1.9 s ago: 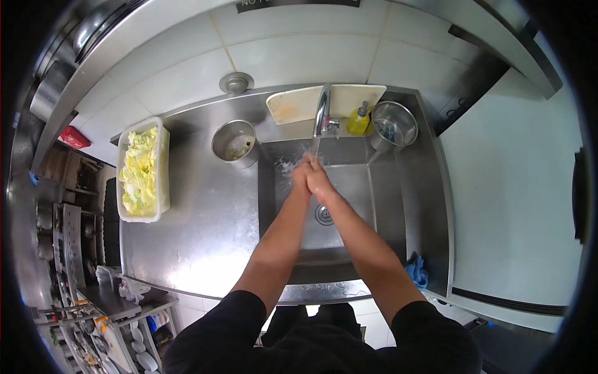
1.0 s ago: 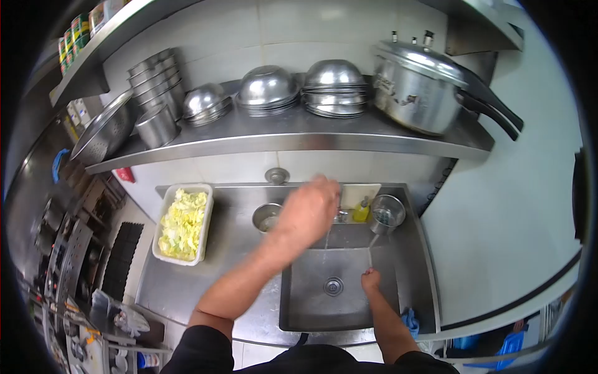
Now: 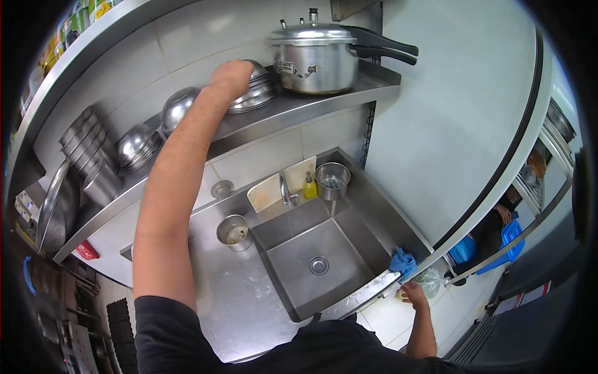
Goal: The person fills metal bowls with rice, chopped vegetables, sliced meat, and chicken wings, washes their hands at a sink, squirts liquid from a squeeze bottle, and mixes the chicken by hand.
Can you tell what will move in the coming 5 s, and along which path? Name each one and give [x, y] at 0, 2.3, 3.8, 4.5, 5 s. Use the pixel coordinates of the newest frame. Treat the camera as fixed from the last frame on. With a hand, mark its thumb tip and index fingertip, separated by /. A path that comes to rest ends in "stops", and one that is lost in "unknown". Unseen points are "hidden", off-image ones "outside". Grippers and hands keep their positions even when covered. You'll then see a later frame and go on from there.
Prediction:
steel mixing bowl: [252, 73] hidden [496, 347] [503, 346] [504, 347]

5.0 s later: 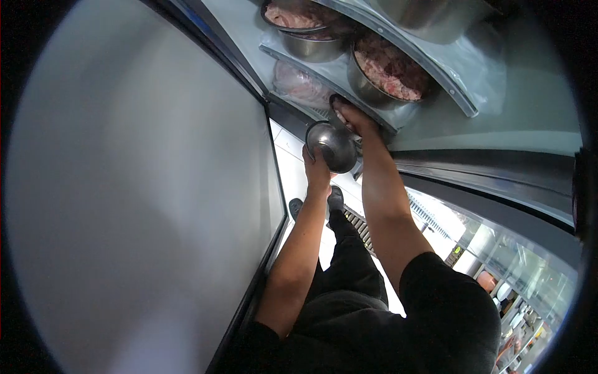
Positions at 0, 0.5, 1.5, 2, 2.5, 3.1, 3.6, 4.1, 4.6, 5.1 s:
steel mixing bowl: [331, 147] [341, 156] [387, 279] [407, 340] [409, 353] [416, 328] [420, 295] [444, 273] [456, 264] [387, 240]
steel mixing bowl: [331, 147] [345, 155] [424, 366] outside outside stops
raw chicken wings: [342, 115] [323, 159] [383, 279] [409, 340] [410, 353] [413, 321] [417, 293] [441, 274] [453, 266] [391, 249]
left hand: [315, 147]/[310, 142] [309, 167]/[317, 161] [390, 276]/[394, 270] [407, 340]/[408, 333] [402, 356]/[410, 347] [408, 326]/[423, 312] [404, 297]/[419, 278] [424, 282]/[436, 257] [441, 275]/[448, 252] [372, 253]/[370, 232]
right hand: [333, 102]/[336, 101] [319, 166]/[325, 150] [413, 337]/[417, 340] outside outside [403, 324]/[423, 314] [442, 304]/[448, 296] [481, 294]/[484, 287] [474, 283]/[481, 260] [410, 258]/[409, 239]

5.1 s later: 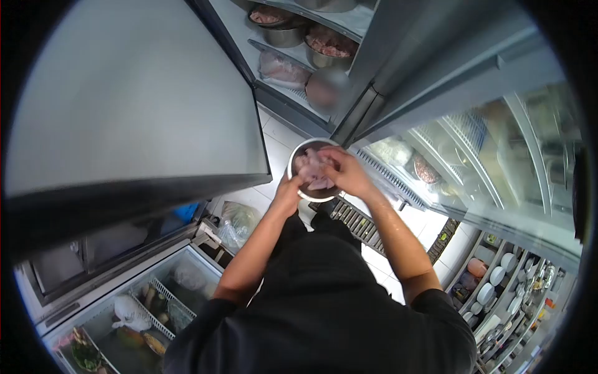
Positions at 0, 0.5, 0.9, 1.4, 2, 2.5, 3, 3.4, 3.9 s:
steel mixing bowl: [318, 170] [295, 183] [295, 190] [308, 191] [451, 282] [509, 257] [536, 271] [544, 256] [554, 236]
raw chicken wings: [315, 170] [294, 180] [296, 188] [305, 193] [457, 291] [508, 258] [536, 270] [543, 255] [554, 234]
left hand: [302, 180]/[302, 165] [278, 187]/[280, 177] [281, 186]/[285, 176] [297, 182]/[303, 178] [448, 280]/[447, 276] [506, 254]/[507, 250] [538, 264]/[539, 262] [567, 229]/[568, 223] unknown
right hand: [324, 165]/[323, 151] [306, 98]/[309, 98] [309, 92]/[310, 89] [330, 182]/[336, 175] [458, 309]/[468, 303] [505, 312]/[511, 312] [535, 282]/[535, 278] [542, 266]/[542, 263] [554, 242]/[554, 242]

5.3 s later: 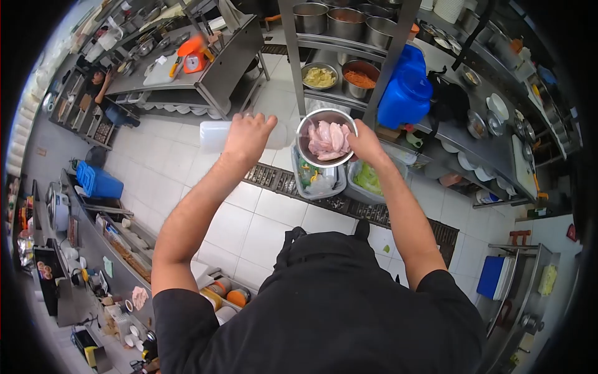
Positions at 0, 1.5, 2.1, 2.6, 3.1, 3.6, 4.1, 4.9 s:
steel mixing bowl: [327, 137] [326, 132] [291, 152] [298, 155] [302, 135] [287, 145] [218, 168] [169, 137]
raw chicken wings: [328, 139] [327, 133] [291, 151] [298, 154] [303, 136] [282, 147] [214, 170] [167, 141]
handful of white powder: hidden hidden hidden hidden [313, 124] [281, 148] hidden hidden
left hand: [257, 138]/[272, 120] outside [278, 156]/[285, 157] [285, 157]/[291, 158] [291, 139]/[299, 138] [270, 150]/[276, 150] [204, 176]/[210, 173] [157, 147]/[169, 141]
right hand: [346, 130]/[349, 129] [343, 126]/[338, 124] [313, 116]/[312, 117] [308, 108]/[308, 107] [311, 122]/[310, 121] [284, 155]/[274, 141] [218, 172]/[206, 159] [171, 146]/[161, 140]

